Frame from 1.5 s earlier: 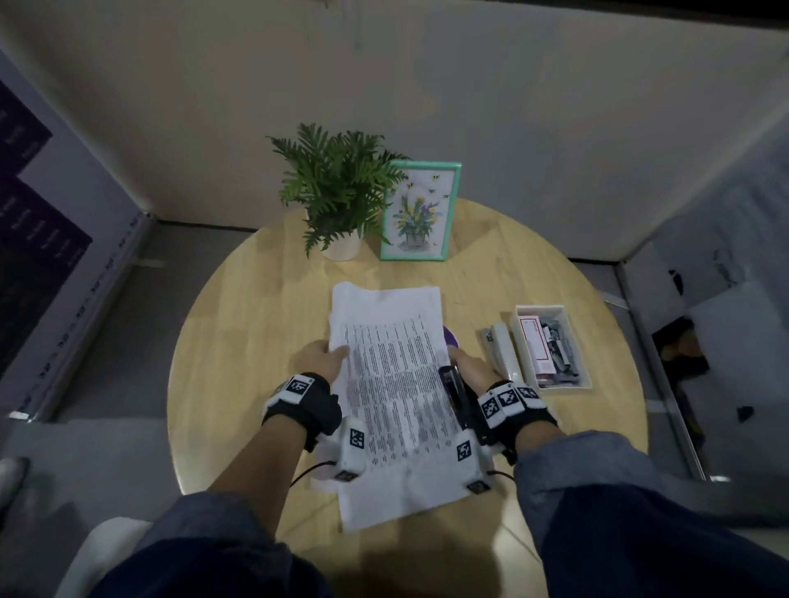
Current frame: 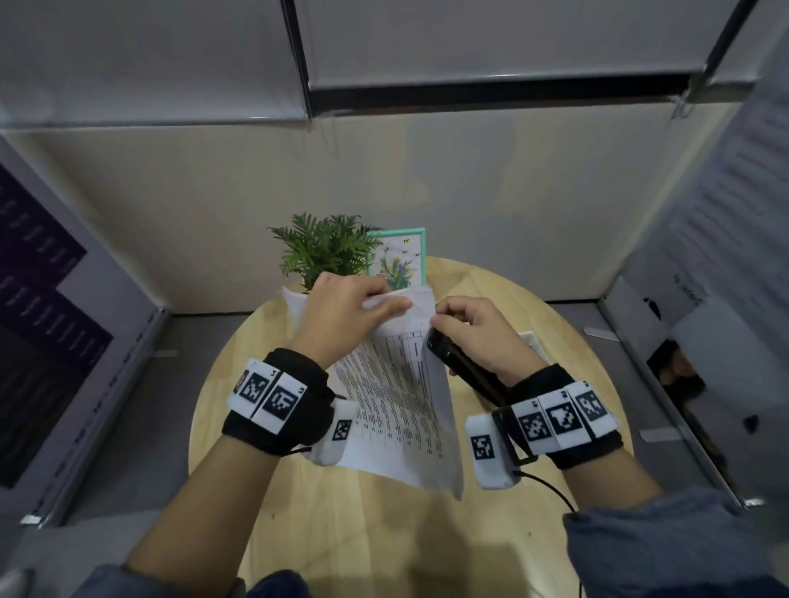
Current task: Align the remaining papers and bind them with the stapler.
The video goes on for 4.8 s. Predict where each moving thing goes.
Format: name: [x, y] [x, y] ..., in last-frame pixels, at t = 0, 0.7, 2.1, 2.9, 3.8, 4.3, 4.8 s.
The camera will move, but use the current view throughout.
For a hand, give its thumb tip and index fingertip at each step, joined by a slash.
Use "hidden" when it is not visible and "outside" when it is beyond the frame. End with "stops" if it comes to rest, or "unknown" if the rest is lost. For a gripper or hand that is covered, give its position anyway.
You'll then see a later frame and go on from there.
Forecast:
stack of printed white papers: [392, 388] [405, 398] [381, 431] [363, 388] [378, 408] [434, 419] [454, 370]
black stapler: [467, 366] [474, 336] [444, 366] hidden [459, 384] hidden hidden
left hand: [414, 296]/[391, 312] [401, 302]/[390, 318] [413, 331]/[392, 340] [347, 308]/[335, 327] [370, 320]/[355, 339] [430, 312]/[425, 312] [435, 287]/[427, 312]
right hand: [431, 316]/[431, 330] [470, 268]/[448, 312] [423, 296]/[420, 345] [442, 338]/[451, 370] [443, 343]/[458, 348] [425, 324]/[416, 326] [467, 274]/[466, 283]

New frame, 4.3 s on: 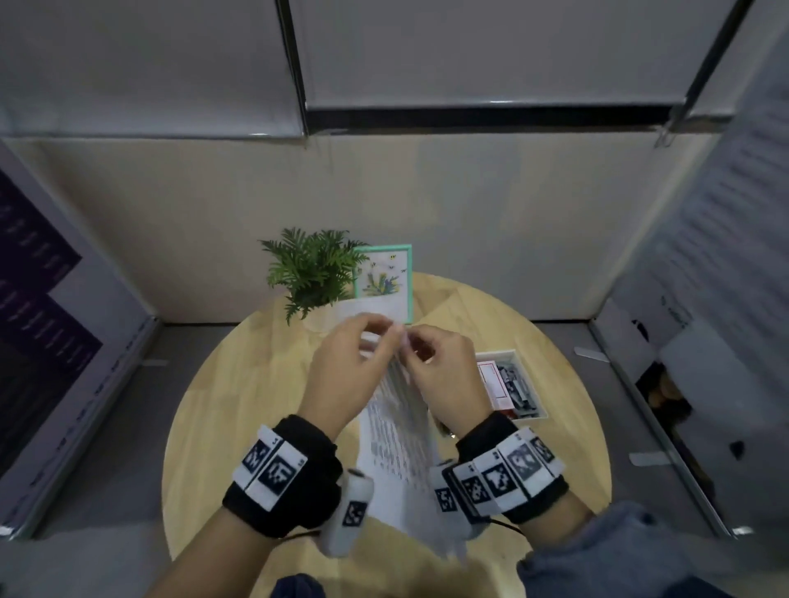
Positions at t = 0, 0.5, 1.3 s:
stack of printed white papers: [401, 432] [416, 383] [436, 403]
left hand: [400, 325]/[397, 325] [399, 300]/[392, 325] [418, 294]/[415, 323]
right hand: [396, 337]/[389, 339] [432, 289]/[429, 298] [436, 289]/[429, 305]

